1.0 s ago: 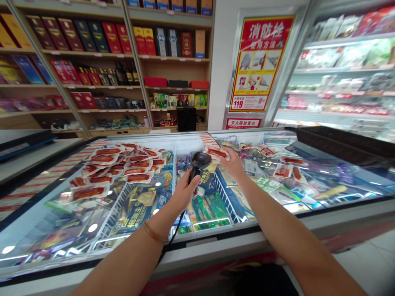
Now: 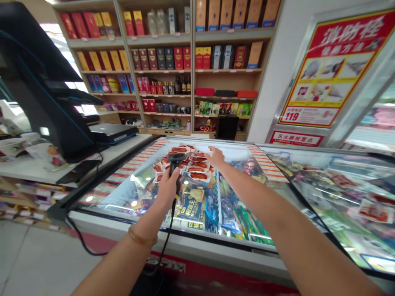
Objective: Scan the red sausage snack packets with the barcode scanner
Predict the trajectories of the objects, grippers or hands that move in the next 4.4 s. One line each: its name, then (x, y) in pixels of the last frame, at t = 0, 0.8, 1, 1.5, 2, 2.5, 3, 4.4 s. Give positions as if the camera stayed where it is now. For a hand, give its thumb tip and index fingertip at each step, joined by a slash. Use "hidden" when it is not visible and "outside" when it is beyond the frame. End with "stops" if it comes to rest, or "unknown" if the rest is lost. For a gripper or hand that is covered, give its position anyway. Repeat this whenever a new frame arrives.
black barcode scanner: (176, 163) (260, 172) (256, 176) (259, 176) (260, 175) (256, 172) (257, 173) (264, 176)
red sausage snack packet: hidden hidden hidden (334, 177) (307, 169) (274, 174) hidden (284, 168)
left hand: (182, 167)/(180, 172) (268, 179)/(259, 182) (263, 183)/(254, 188) (265, 185)/(257, 188) (266, 185)/(258, 186) (262, 180)/(254, 183) (262, 182)/(255, 183) (267, 187)/(260, 186)
right hand: (206, 154)/(208, 149) (314, 179)/(318, 174) (325, 182)/(334, 173) (328, 186)/(330, 180) (304, 170)/(307, 167) (270, 171)/(275, 167) unknown

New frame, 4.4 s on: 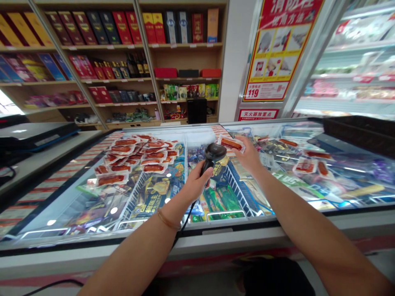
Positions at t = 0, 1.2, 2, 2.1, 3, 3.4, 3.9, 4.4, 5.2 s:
black barcode scanner: (213, 155) (123, 154) (205, 159) (205, 158) (196, 154) (197, 155) (199, 155) (208, 157) (213, 159)
red sausage snack packet: (231, 144) (173, 148) hidden hidden hidden hidden hidden hidden hidden
red sausage snack packet: (305, 166) (305, 166) hidden hidden (219, 153) (237, 148) (225, 165) (230, 152) (229, 149)
left hand: (214, 167)/(211, 167) (130, 155)/(134, 163) (211, 164)/(206, 169) (211, 165)/(206, 170) (201, 160)/(198, 164) (203, 160)/(200, 166) (205, 162)/(201, 167) (212, 167)/(206, 171) (215, 171)/(211, 173)
right hand: (234, 150)/(234, 139) (177, 150)/(175, 147) (278, 163)/(290, 159) (277, 162)/(287, 157) (224, 145)/(230, 148) (234, 146)/(239, 140) (224, 170)/(231, 164) (231, 156)/(230, 147) (232, 153)/(230, 144)

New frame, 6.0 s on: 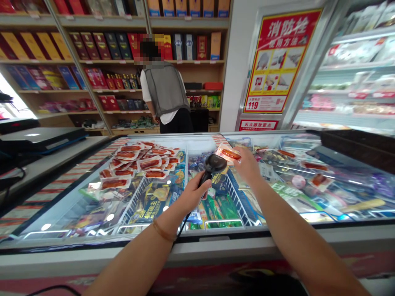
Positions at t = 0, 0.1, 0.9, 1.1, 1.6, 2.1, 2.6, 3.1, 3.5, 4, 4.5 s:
black barcode scanner: (214, 166) (214, 167) (143, 163) (118, 170) (196, 160) (219, 164) (214, 165) (210, 165) (212, 166) (212, 166) (183, 152)
red sausage snack packet: (230, 154) (230, 153) (168, 150) (155, 155) hidden hidden hidden hidden hidden hidden hidden
red sausage snack packet: (319, 180) (319, 180) (319, 180) (319, 180) (319, 180) (319, 181) (276, 169) (225, 157) (224, 161) (225, 161) (194, 148)
left hand: (213, 180)/(210, 180) (213, 180)/(210, 180) (148, 167)/(149, 175) (123, 174)/(127, 181) (200, 161)/(198, 169) (223, 173)/(216, 179) (218, 175)/(213, 176) (215, 173)/(210, 176) (217, 174)/(211, 178) (216, 174)/(211, 178) (189, 159)/(186, 164)
right hand: (234, 159)/(232, 150) (233, 159)/(232, 150) (172, 154)/(169, 146) (157, 156)/(156, 149) (230, 153)/(230, 147) (307, 176)/(322, 181) (269, 171)/(280, 170) (227, 159)/(227, 153) (226, 163)/(227, 156) (227, 162)/(228, 157) (198, 150)/(199, 143)

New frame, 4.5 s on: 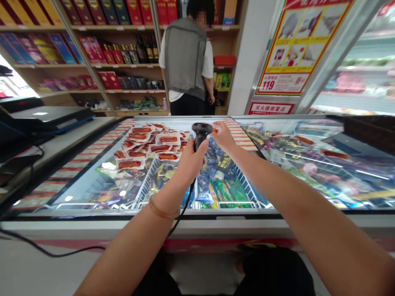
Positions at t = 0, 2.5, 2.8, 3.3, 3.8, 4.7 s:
black barcode scanner: (201, 134) (229, 155) (225, 155) (220, 149) (216, 149) (218, 146)
red sausage snack packet: (336, 155) (274, 154) (266, 151) (247, 154) (227, 158) (240, 134)
left hand: (207, 141)/(203, 147) (235, 161)/(229, 166) (230, 161)/(224, 165) (225, 155)/(221, 160) (223, 154)/(218, 158) (221, 156)/(216, 160)
right hand: (211, 133)/(212, 125) (273, 147)/(274, 141) (266, 151)/(261, 144) unknown

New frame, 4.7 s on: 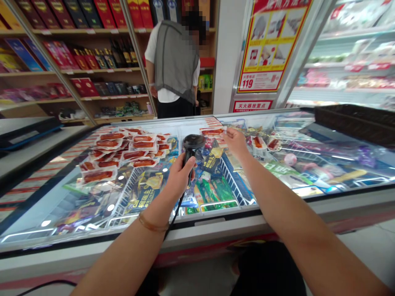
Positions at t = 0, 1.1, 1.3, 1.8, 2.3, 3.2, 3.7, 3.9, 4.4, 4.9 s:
black barcode scanner: (192, 146) (113, 150) (46, 166) (154, 150) (198, 152) (197, 152) (200, 151) (199, 151) (132, 147) (68, 163)
red sausage snack packet: (212, 132) (156, 131) (134, 144) hidden hidden hidden hidden hidden hidden hidden
red sausage snack packet: (258, 142) (258, 142) (258, 142) (258, 142) (244, 142) (216, 141) (217, 141) (217, 142) (170, 127) (129, 140)
left hand: (195, 157)/(193, 162) (120, 152)/(123, 162) (60, 165)/(66, 175) (159, 151)/(159, 161) (204, 156)/(199, 163) (201, 160)/(196, 164) (203, 162)/(198, 166) (203, 162)/(198, 165) (137, 150)/(139, 158) (76, 165)/(80, 175)
right hand: (220, 135)/(218, 131) (162, 130)/(162, 127) (143, 142)/(143, 141) (203, 141)/(201, 138) unknown

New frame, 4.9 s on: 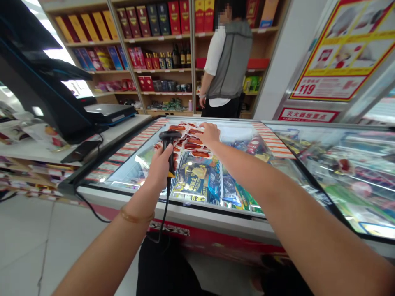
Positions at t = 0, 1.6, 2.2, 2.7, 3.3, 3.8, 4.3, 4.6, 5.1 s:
black barcode scanner: (169, 141) (254, 150) (255, 150) (257, 151) (243, 151) (180, 138) (182, 141) (213, 145) (270, 155)
red sausage snack packet: (343, 164) (311, 147) (274, 145) (274, 145) (273, 147) (215, 122) hidden hidden hidden
left hand: (175, 144)/(171, 151) (261, 156)/(251, 161) (261, 158)/(251, 162) (262, 161)/(253, 162) (250, 152)/(243, 159) (188, 142)/(184, 150) (189, 143)/(186, 151) (215, 142)/(215, 154) (270, 155)/(270, 161)
right hand: (196, 134)/(199, 128) (298, 151)/(306, 143) (272, 146)/(276, 143) (273, 146)/(274, 142) (271, 147)/(270, 145) (217, 123)/(217, 120) unknown

